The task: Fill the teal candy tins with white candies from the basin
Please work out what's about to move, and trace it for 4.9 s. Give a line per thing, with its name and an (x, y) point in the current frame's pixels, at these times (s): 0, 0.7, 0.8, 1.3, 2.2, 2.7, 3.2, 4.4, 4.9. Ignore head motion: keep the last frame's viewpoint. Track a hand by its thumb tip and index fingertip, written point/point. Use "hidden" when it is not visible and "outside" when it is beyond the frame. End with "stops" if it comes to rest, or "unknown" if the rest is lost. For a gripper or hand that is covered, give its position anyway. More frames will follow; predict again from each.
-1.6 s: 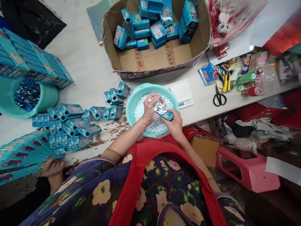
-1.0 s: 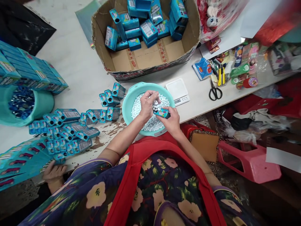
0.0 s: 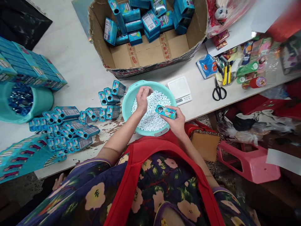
teal candy tin: (166, 112) (165, 113) (163, 113) (161, 112) (161, 110) (163, 110) (159, 111) (163, 107) (171, 102)
left hand: (156, 93)/(159, 95) (157, 104)/(156, 105) (157, 102)/(155, 103) (156, 95)/(155, 99) (156, 90)/(155, 100) (149, 90)/(153, 99) (151, 92)/(151, 99) (150, 108)/(149, 106) unknown
right hand: (166, 117)/(171, 110) (167, 118)/(172, 112) (164, 118)/(168, 112) (161, 118)/(165, 112) (162, 116)/(165, 110) (162, 116)/(167, 109) (159, 116)/(163, 109) (162, 114)/(168, 107) (173, 106)/(180, 98)

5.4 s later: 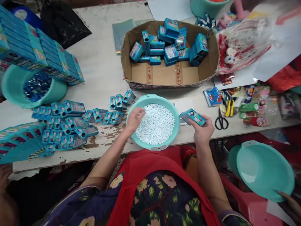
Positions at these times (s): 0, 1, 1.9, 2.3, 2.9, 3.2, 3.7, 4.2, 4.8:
teal candy tin: (193, 118) (167, 129) (179, 126) (190, 119) (184, 122) (190, 124) (185, 130) (172, 129) (172, 128)
left hand: (153, 118)/(153, 116) (158, 113)/(155, 119) (139, 108)/(141, 106) unknown
right hand: (195, 122)/(205, 118) (168, 136)/(173, 129) (180, 130)/(187, 123) (194, 122)/(202, 117) (187, 128)/(194, 121) (192, 130)/(199, 124) (186, 135)/(193, 127) (174, 136)/(179, 129) (174, 136)/(178, 128)

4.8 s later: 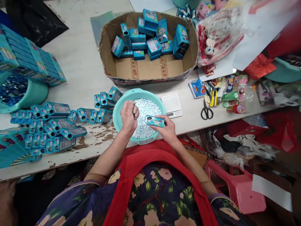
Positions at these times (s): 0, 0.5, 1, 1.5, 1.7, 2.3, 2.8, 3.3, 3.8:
teal candy tin: (155, 122) (176, 102) stops
teal candy tin: (182, 35) (182, 35) (184, 35) (175, 111) (174, 125) (176, 131) (161, 123) (147, 120) (147, 118)
left hand: (138, 104)/(142, 108) (153, 66)/(151, 61) (194, 48)/(191, 28) (178, 116)/(181, 108) (153, 111)/(152, 107) (156, 121)/(154, 121) (143, 107)/(148, 110) (142, 105)/(143, 110) (143, 100)/(144, 107)
right hand: (156, 129)/(161, 121) (180, 106)/(185, 103) (195, 120)/(200, 116) (173, 125)/(181, 109) (172, 130)/(177, 124) (178, 134)/(183, 132) (160, 127)/(168, 122) (150, 125)/(154, 120) (149, 123)/(153, 118)

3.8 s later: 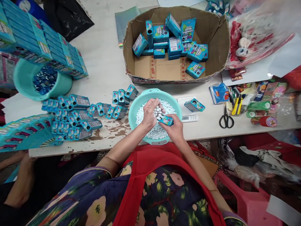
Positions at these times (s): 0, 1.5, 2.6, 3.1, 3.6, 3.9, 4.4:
teal candy tin: (166, 120) (170, 120) (171, 123) (164, 120) (167, 118) (167, 118) (170, 120)
left hand: (164, 101)/(164, 107) (171, 104)/(171, 111) (162, 108)/(161, 111) (165, 104)/(163, 107) (167, 102)/(164, 107) (171, 102)/(166, 105) (174, 101)/(170, 109)
right hand: (165, 124)/(170, 120) (167, 125)/(172, 120) (171, 128)/(176, 122) (164, 125)/(169, 119) (165, 124)/(171, 119) (165, 125)/(171, 119) (167, 125)/(173, 120)

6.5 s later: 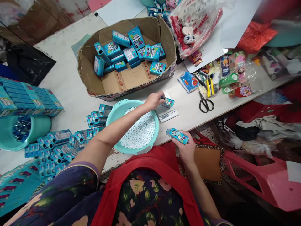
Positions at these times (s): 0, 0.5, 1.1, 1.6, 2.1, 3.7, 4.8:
teal candy tin: (167, 102) (167, 102) (167, 102) (163, 99) (82, 162) (88, 149) (88, 149)
teal candy tin: (177, 136) (178, 135) (180, 134) (184, 127) (179, 122) (169, 116) (143, 134)
left hand: (171, 104)/(171, 102) (137, 117)/(138, 118) (151, 113)/(146, 118) (161, 106)/(159, 104) (86, 165)/(84, 168) (24, 212)/(45, 206) (128, 120)/(131, 125)
right hand: (178, 142)/(185, 135) (180, 139)/(187, 134) (182, 139)/(188, 134) (181, 134)/(188, 128) (181, 123)/(191, 117) (172, 114)/(182, 105) (146, 140)/(150, 132)

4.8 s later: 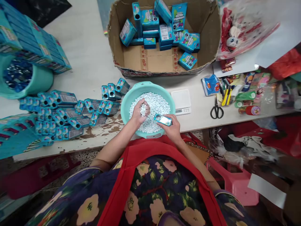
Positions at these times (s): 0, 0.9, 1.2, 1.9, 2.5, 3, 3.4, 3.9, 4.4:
teal candy tin: (163, 120) (183, 124) (196, 129) (209, 120) (185, 95) stops
teal candy tin: (189, 42) (189, 42) (189, 42) (189, 42) (189, 42) (190, 37) (167, 102) (189, 132) (197, 119)
left hand: (150, 102)/(151, 108) (154, 122)/(149, 114) (155, 124)/(149, 118) (163, 127)/(158, 116) (173, 84)/(169, 72) (199, 44)/(193, 34) (174, 114)/(179, 97) (149, 116)/(140, 108) (164, 112)/(158, 111)
right hand: (163, 126)/(168, 119) (181, 133)/(184, 123) (193, 138)/(196, 131) (209, 125)/(216, 121) (188, 104)/(192, 95) (215, 100)/(220, 92) (193, 112)/(192, 100) (197, 133)/(196, 130) (196, 121)/(210, 117)

